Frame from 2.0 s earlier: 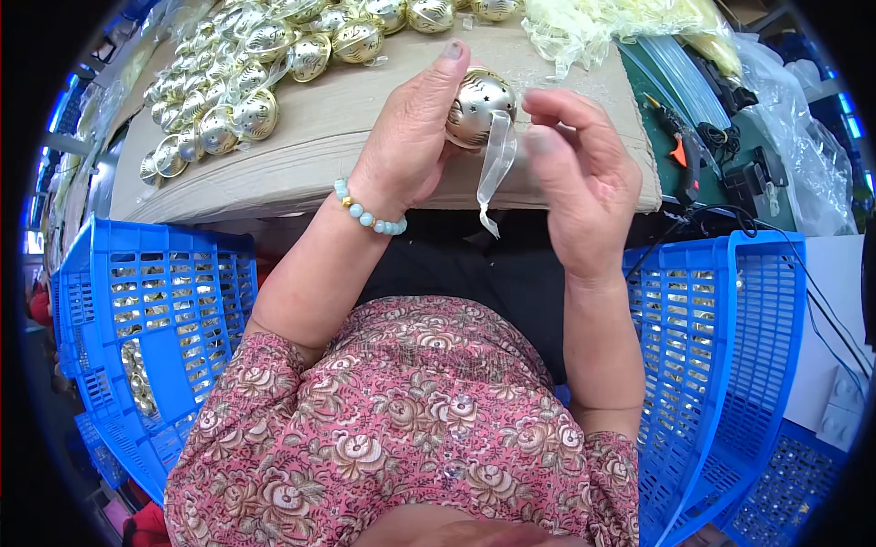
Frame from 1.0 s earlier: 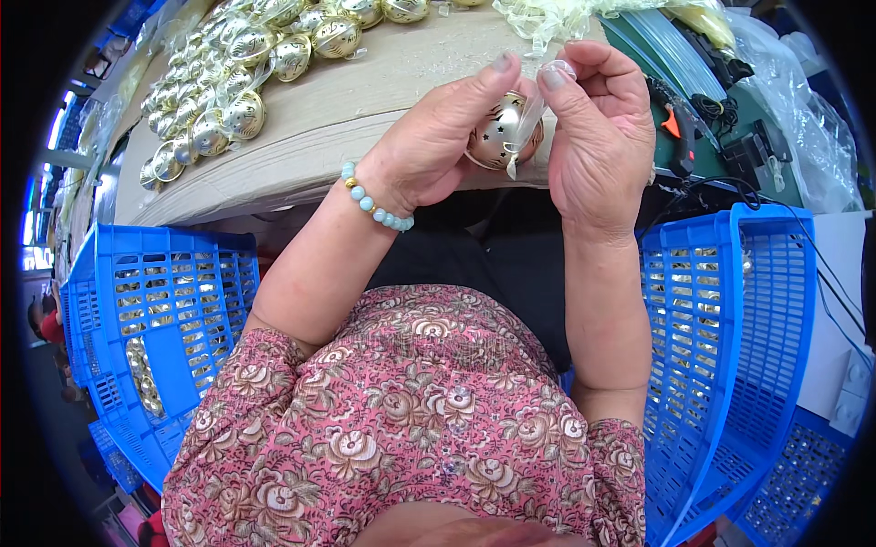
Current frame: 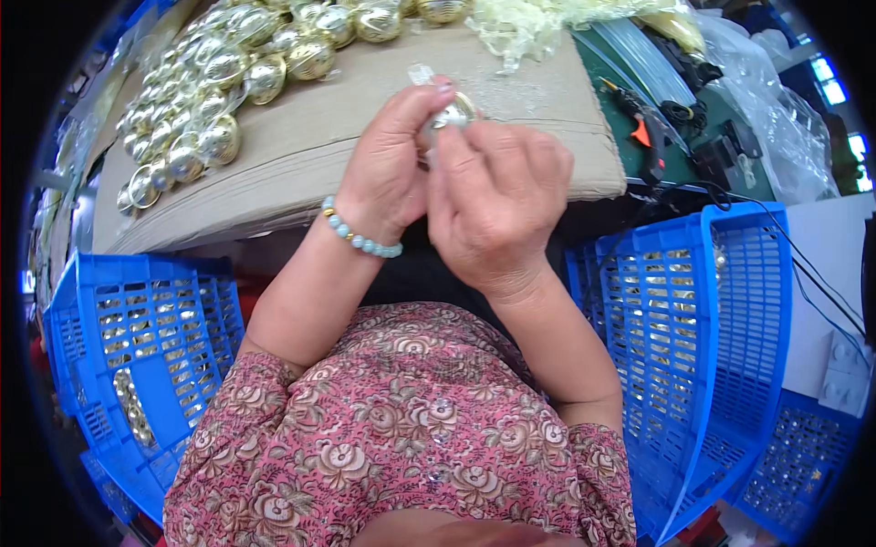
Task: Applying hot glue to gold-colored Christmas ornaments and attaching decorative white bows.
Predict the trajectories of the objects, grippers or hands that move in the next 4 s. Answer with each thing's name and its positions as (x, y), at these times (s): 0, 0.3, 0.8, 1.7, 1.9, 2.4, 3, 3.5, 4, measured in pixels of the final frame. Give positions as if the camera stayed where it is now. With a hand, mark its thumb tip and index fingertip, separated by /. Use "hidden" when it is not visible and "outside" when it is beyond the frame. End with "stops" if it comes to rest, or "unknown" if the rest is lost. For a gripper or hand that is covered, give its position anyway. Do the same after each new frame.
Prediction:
gold ball ornament: (446, 123) (424, 118) (425, 114) (443, 117) (440, 116) (423, 115) (391, 115) (428, 129) (434, 130)
black hot glue gun: (647, 126) (651, 122) (617, 114) (560, 124) (551, 123) (614, 99) (621, 113) stops
white ribbon bow: hidden hidden hidden hidden hidden hidden hidden (492, 107) (494, 129)
left hand: (438, 92)/(448, 90) (413, 76)/(430, 79) (412, 73)/(430, 78) (436, 71)/(457, 81) (435, 70)/(456, 78) (407, 72)/(429, 76) (377, 81)/(399, 76) (427, 99)/(452, 79) (435, 87)/(455, 82)
right hand: (450, 156)/(450, 136) (650, 128)/(675, 133) (611, 159)/(620, 121) (573, 165)/(557, 138) (567, 168)/(553, 140) (623, 129)/(608, 124) (525, 66)/(530, 64) (532, 102)/(509, 107) (523, 134)/(520, 124)

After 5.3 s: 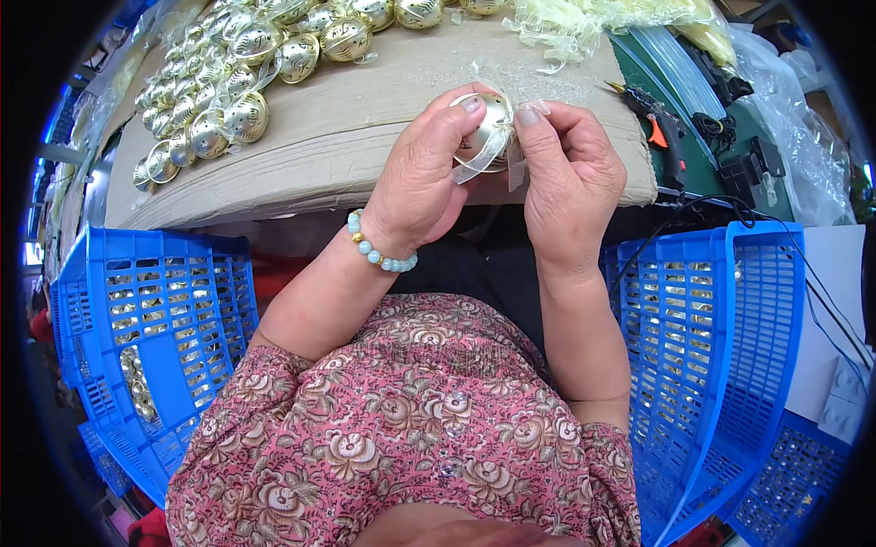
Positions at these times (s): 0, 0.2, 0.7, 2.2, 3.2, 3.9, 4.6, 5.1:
gold ball ornament: (482, 131) (483, 142) (517, 146) hidden hidden hidden hidden hidden
gold ball ornament: (418, 10) (418, 10) (418, 10) (535, 55) (469, 77) (491, 122) (487, 129) (464, 92)
white ribbon bow: (501, 142) (495, 137) (523, 135) hidden hidden hidden hidden hidden
left hand: (470, 102)/(499, 97) (469, 103)/(499, 110) (480, 82)/(533, 98) (515, 17)/(535, 10) (477, 38)/(495, 35) (491, 70)/(530, 89) (520, 106)/(526, 119) (455, 44)/(474, 60)
right hand: (527, 116)/(527, 115) (520, 116)/(517, 116) (487, 176)/(558, 97) (562, 99)/(581, 48) (715, 176)/(691, 160) (557, 100)/(578, 75) (607, 87)/(612, 79) (665, 141)/(674, 148)

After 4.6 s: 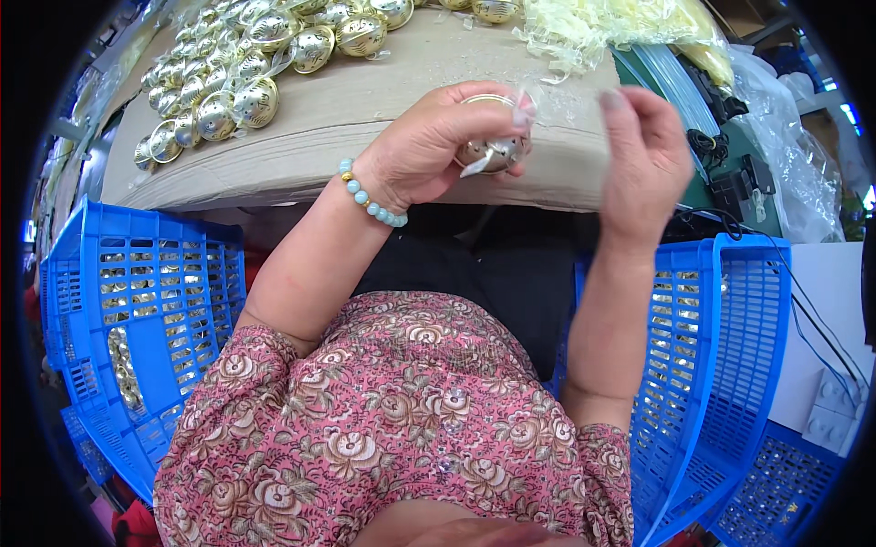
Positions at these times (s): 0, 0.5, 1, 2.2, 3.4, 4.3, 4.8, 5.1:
gold ball ornament: (491, 133) (470, 95) (495, 96) (443, 93) (478, 132) (504, 131) (502, 142) (498, 145)
black hot glue gun: (659, 136) (656, 134) (620, 133) (636, 121) (658, 145) stops
white ribbon bow: hidden hidden hidden hidden (537, 121) (513, 149) (533, 154) (526, 153)
left hand: (529, 112)/(532, 125) (470, 48)/(487, 66) (488, 50)/(498, 62) (429, 52)/(446, 60) (505, 115)/(512, 94) (510, 84)/(523, 100) (516, 123)/(522, 106) (506, 117)/(521, 105)
right hand: (609, 100)/(614, 93) (659, 155)/(667, 162) (608, 184)/(608, 141) (654, 128)/(663, 135) (635, 151)/(634, 123) (520, 158)/(529, 141) (550, 149)/(552, 140) (548, 147)/(547, 139)

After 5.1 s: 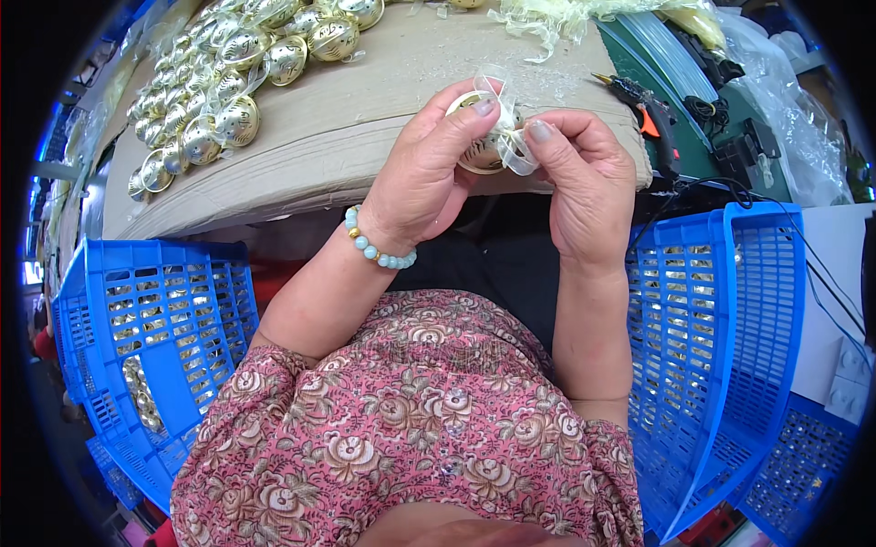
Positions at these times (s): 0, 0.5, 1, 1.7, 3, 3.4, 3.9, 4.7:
gold ball ornament: (482, 133) (472, 136) (477, 121) (539, 138) hidden hidden hidden hidden
gold ball ornament: (464, 1) (464, 1) (464, 1) (464, 1) (495, 86) (498, 69) (468, 84) (491, 145)
white ribbon bow: (512, 138) (491, 135) (504, 119) (550, 131) hidden hidden hidden hidden
left hand: (485, 103)/(502, 88) (464, 96)/(485, 88) (470, 92)/(493, 72) (509, 91)/(531, 81) (451, 34)/(499, 76) (481, 50)/(509, 38) (452, 58)/(475, 47) (528, 130)/(539, 130)
right hand: (535, 129)/(533, 120) (511, 127)/(515, 131) (576, 135)/(574, 102) (508, 179)/(582, 93) (481, 89)/(517, 43) (627, 78)/(578, 42) (554, 78)/(545, 66) (552, 103)/(537, 79)

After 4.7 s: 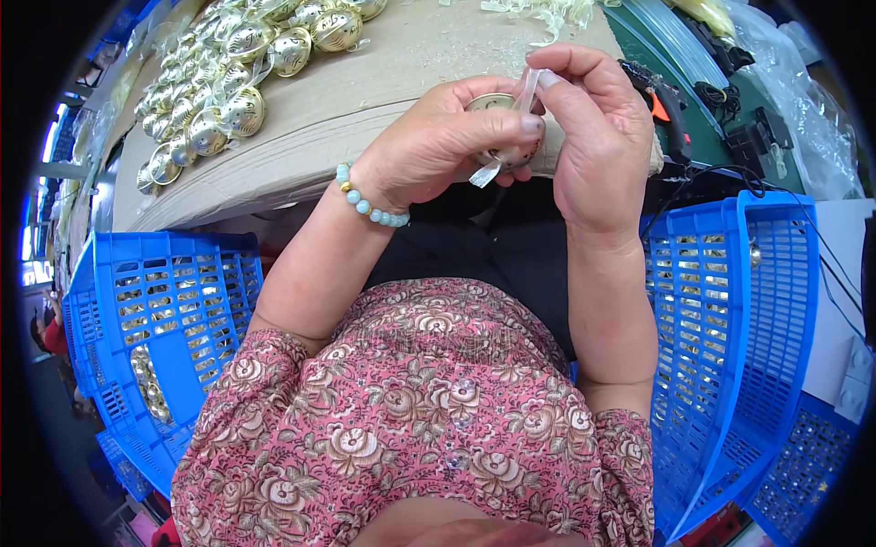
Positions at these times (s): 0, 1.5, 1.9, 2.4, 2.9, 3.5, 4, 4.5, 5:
gold ball ornament: (498, 131) (480, 75) (482, 71) (506, 77) (509, 77) (450, 74) (424, 81) (497, 96) (503, 121)
black hot glue gun: (664, 98) (661, 98) (694, 92) (641, 110) (628, 106) (680, 100) stops
white ribbon bow: hidden hidden hidden hidden hidden hidden (576, 38) (553, 91) (561, 113)
left hand: (531, 111)/(545, 113) (457, 33)/(488, 44) (462, 27)/(491, 39) (488, 32)/(519, 48) (488, 34)/(515, 53) (423, 33)/(461, 46) (390, 45)/(429, 43) (475, 46)/(521, 59) (501, 75)/(530, 87)
right hand: (556, 83)/(539, 60) (674, 118)/(690, 131) (698, 132)/(698, 113) (644, 155)/(629, 115) (632, 146)/(617, 122) (696, 104)/(702, 118) (580, 49)/(583, 54) (557, 100)/(554, 93) (605, 85)/(578, 69)

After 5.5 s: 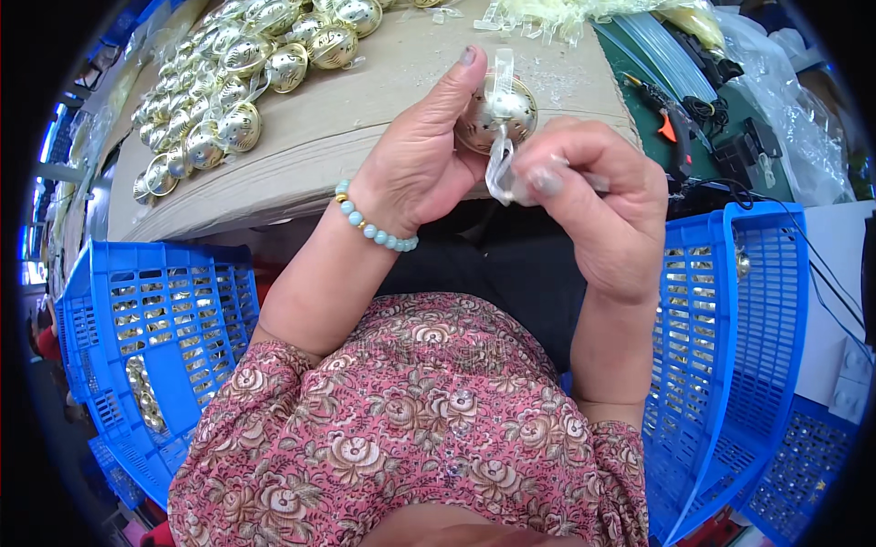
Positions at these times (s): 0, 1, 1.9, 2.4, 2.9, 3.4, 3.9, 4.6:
gold ball ornament: (495, 116) (485, 128) (497, 142) (521, 143) (517, 139) (514, 134) (774, 234) hidden
white ribbon bow: (531, 178) (511, 128) (512, 132) (529, 147) (528, 131) (521, 129) (781, 229) hidden
left hand: (468, 55)/(519, 81) (489, 98)/(514, 108) (485, 95)/(511, 121) (504, 97)/(527, 116) (482, 78)/(536, 111) (486, 84)/(527, 111) (375, 16)/(373, 6) (428, 41)/(458, 58)
right hand: (539, 175)/(529, 166) (534, 116)/(529, 111) (551, 120)/(535, 134) (536, 152)/(539, 111) (555, 146)/(552, 100) (535, 149)/(538, 94) (760, 221)/(801, 242) (507, 70)/(508, 73)

